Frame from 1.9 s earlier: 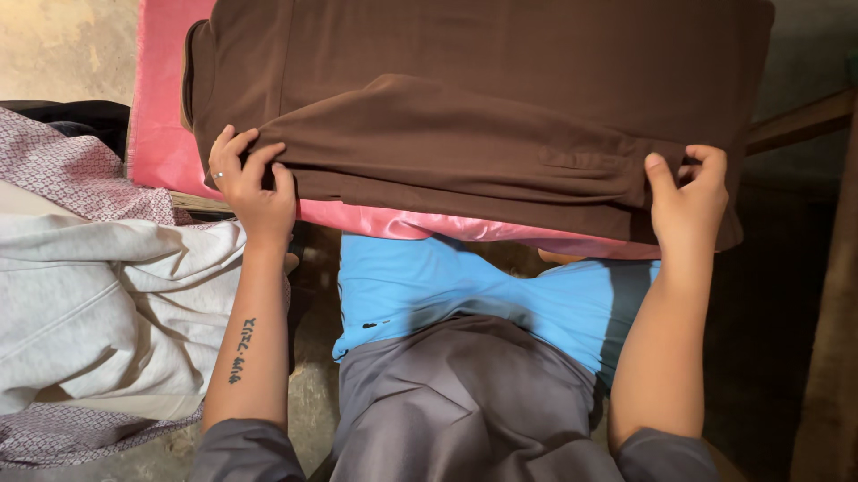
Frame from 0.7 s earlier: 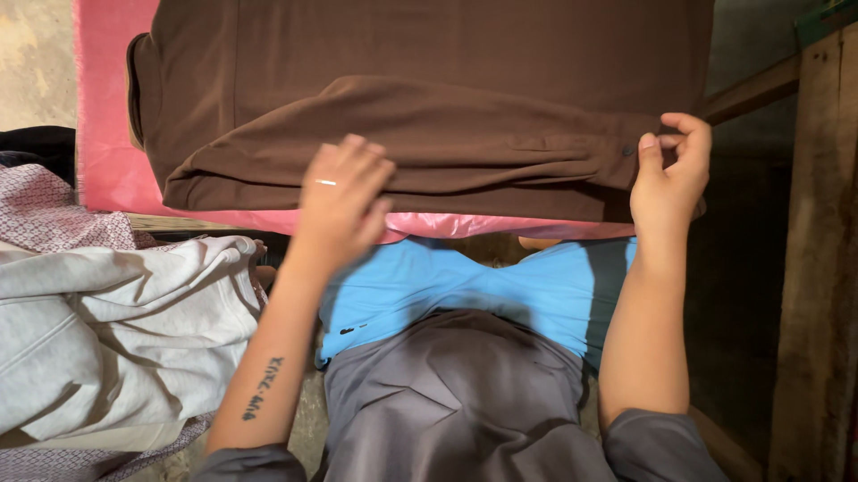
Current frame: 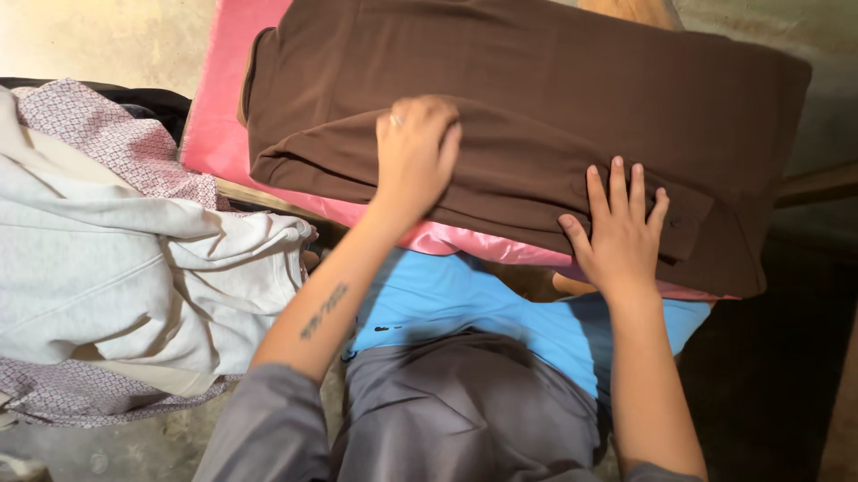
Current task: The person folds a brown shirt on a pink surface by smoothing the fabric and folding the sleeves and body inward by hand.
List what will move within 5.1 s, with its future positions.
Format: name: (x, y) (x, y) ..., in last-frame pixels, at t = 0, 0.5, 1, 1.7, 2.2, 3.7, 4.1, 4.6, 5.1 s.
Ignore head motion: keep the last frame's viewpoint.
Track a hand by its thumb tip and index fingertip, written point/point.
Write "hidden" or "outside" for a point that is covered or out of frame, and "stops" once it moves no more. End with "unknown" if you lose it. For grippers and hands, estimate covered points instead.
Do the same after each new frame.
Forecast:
brown long-sleeved shirt: (523, 120) (526, 123) (518, 111) (508, 111) (518, 121) (542, 129) (543, 130) (520, 123) (495, 132)
left hand: (457, 135)/(457, 122) (438, 69)/(428, 75) (323, 116)/(314, 121) (394, 148)/(391, 106) (410, 156)/(401, 110) (508, 200)/(511, 136) (488, 204)/(482, 129) (381, 171)/(359, 117) (373, 169)/(346, 117)
right hand: (563, 218)/(595, 170) (483, 237)/(491, 184) (439, 93)/(444, 81) (385, 149)/(403, 96) (462, 174)/(509, 121) (594, 251)/(658, 183) (594, 253)/(654, 183) (597, 239)/(646, 179) (464, 199)/(492, 145)

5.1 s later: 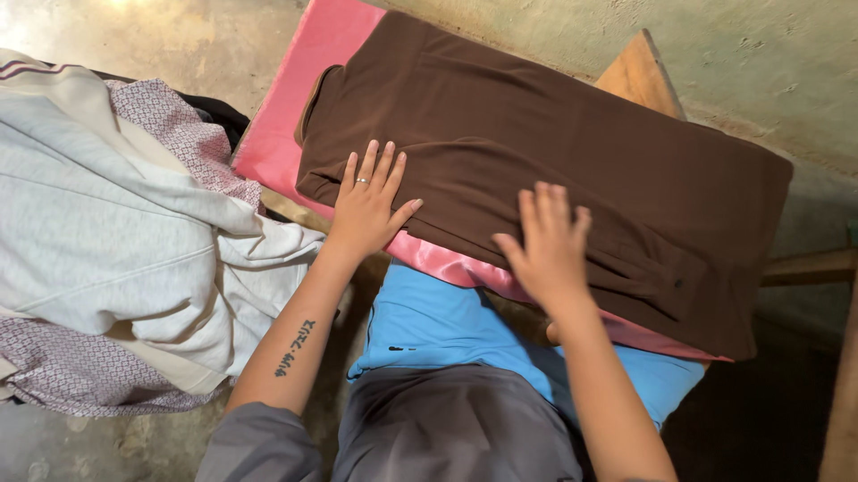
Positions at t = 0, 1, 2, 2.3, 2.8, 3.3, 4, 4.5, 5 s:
brown long-sleeved shirt: (536, 181) (537, 176) (522, 172) (516, 169) (521, 168) (534, 164) (545, 164) (546, 168) (551, 169)
left hand: (418, 202)/(400, 152) (453, 199)/(422, 150) (509, 188)/(489, 140) (508, 188)/(490, 140) (507, 187)/(486, 138) (508, 186)/(490, 138) (509, 186)/(491, 137) (505, 186)/(489, 134) (541, 210)/(533, 156)
right hand: (501, 238)/(531, 192) (573, 258)/(605, 215) (680, 273)/(698, 288) (682, 272)/(706, 277) (688, 261)/(718, 257) (683, 275)/(710, 279) (657, 249)/(699, 236) (517, 214)/(571, 178) (580, 233)/(632, 199)

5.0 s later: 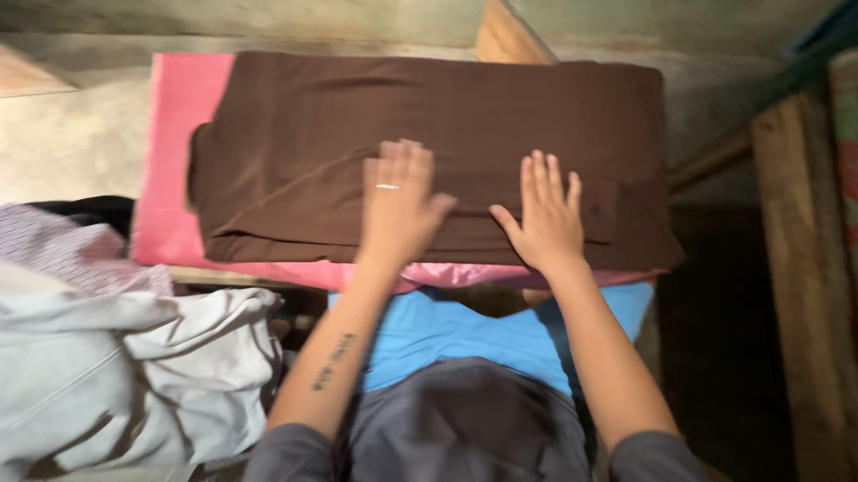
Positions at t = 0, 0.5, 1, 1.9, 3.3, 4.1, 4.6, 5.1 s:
left hand: (447, 201)/(419, 153) (437, 207)/(407, 162) (294, 213)/(251, 176) (295, 210)/(254, 176) (409, 199)/(380, 151) (362, 205)/(331, 163) (362, 203)/(332, 160) (429, 216)/(403, 165)
right hand: (494, 209)/(530, 160) (491, 212)/(525, 162) (491, 208)/(525, 159) (364, 213)/(392, 155) (497, 208)/(533, 159) (392, 229)/(424, 173) (507, 223)/(548, 176) (545, 217)/(589, 177)

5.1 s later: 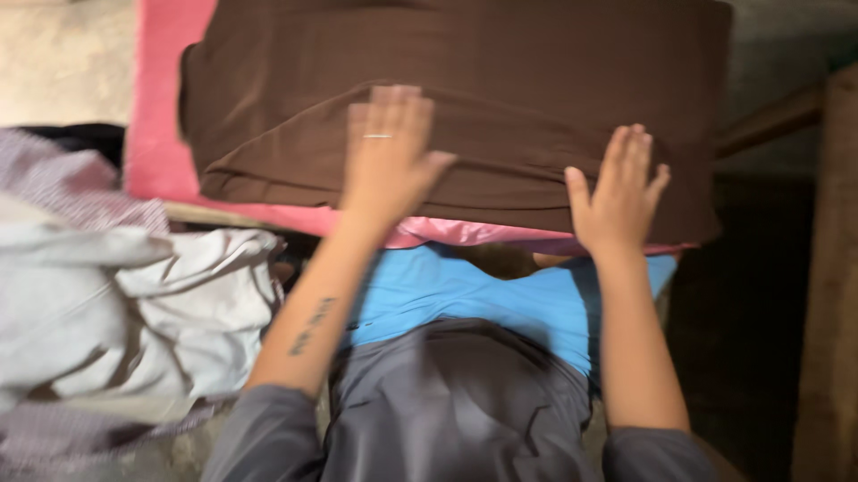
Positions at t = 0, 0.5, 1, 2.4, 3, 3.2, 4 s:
brown long-sleeved shirt: (463, 96) (466, 114) (451, 117) (425, 99) (420, 98) (423, 96) (454, 97)
left hand: (444, 162)/(419, 102) (492, 184)/(475, 126) (349, 164)/(305, 118) (299, 158)/(251, 121) stops
right hand: (571, 173)/(626, 129) (570, 179)/(627, 135) (575, 176)/(633, 133) (654, 154)/(671, 152) (629, 164)/(670, 137) (519, 164)/(550, 120) (500, 168)/(545, 115)

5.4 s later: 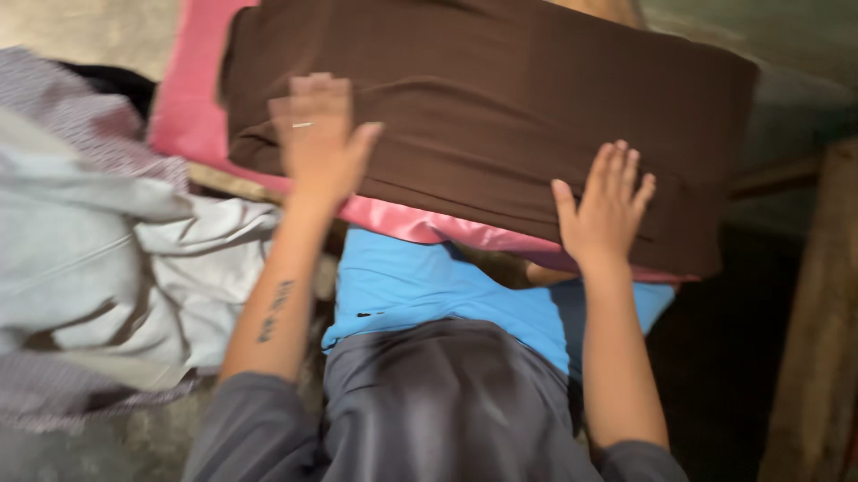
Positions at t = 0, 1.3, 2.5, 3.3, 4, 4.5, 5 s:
brown long-sleeved shirt: (483, 114) (498, 104) (489, 107) (461, 110) (451, 124) (456, 132) (474, 120)
left hand: (376, 129)/(340, 80) (266, 122)/(232, 109) (544, 191)/(540, 134) outside outside outside unknown
right hand: (558, 183)/(611, 145) (722, 254)/(727, 255) (668, 232)/(713, 206) (713, 38)/(714, 40) (666, 30)/(673, 50) (667, 41)/(669, 43) (769, 21)/(781, 18)

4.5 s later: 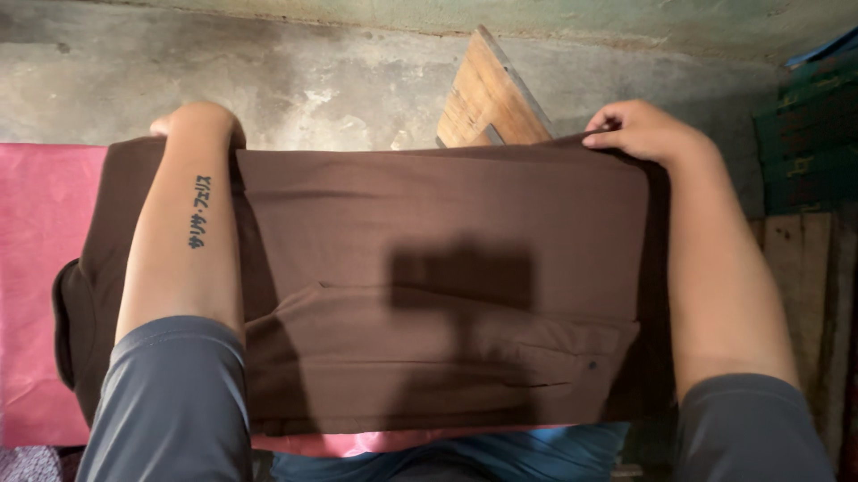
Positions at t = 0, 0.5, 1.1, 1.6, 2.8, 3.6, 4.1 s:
brown long-sleeved shirt: (389, 281) (404, 266) (405, 325) (418, 358) (415, 337) (402, 322) (409, 329)
right hand: (588, 143)/(590, 139) (689, 142)/(702, 139) (625, 314)/(630, 308) (632, 370)/(631, 356) (678, 246)/(676, 235) (673, 254)/(680, 228) (684, 254)/(691, 245)

